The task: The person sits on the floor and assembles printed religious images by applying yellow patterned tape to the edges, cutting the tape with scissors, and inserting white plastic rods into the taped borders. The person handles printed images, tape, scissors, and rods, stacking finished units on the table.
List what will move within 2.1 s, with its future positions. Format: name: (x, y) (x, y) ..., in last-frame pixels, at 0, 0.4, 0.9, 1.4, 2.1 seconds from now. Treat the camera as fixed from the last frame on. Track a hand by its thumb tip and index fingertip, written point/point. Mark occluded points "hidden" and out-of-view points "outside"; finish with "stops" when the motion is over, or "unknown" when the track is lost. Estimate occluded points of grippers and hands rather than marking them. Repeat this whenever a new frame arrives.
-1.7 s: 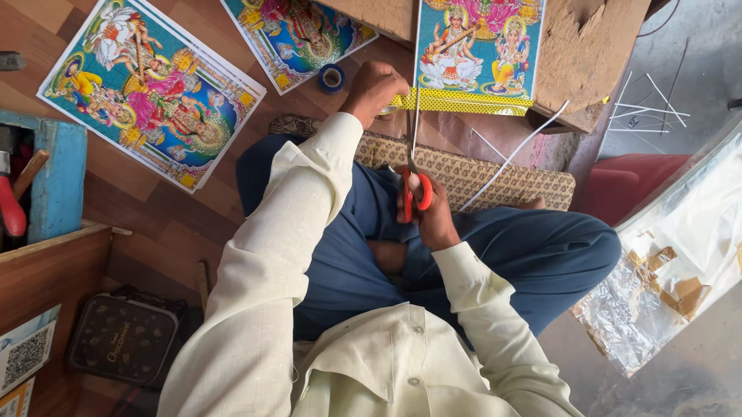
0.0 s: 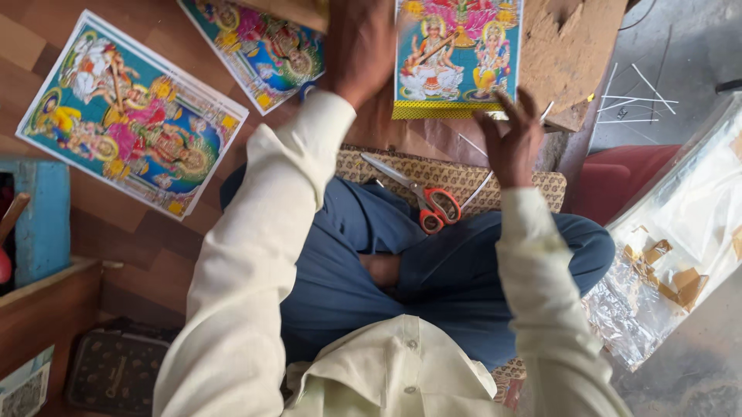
deity picture panel with yellow taped edge: (458, 49) (455, 47) (451, 47) (449, 23) (519, 94)
left hand: (415, 50)/(405, 26) (448, 111)/(437, 77) (396, 106)/(417, 77) (407, 70)/(396, 62) (511, 114)/(551, 24)
right hand: (472, 119)/(494, 95) (467, 116)/(503, 77) (487, 114)/(499, 75) (481, 127)/(478, 119) (543, 172)/(548, 150)

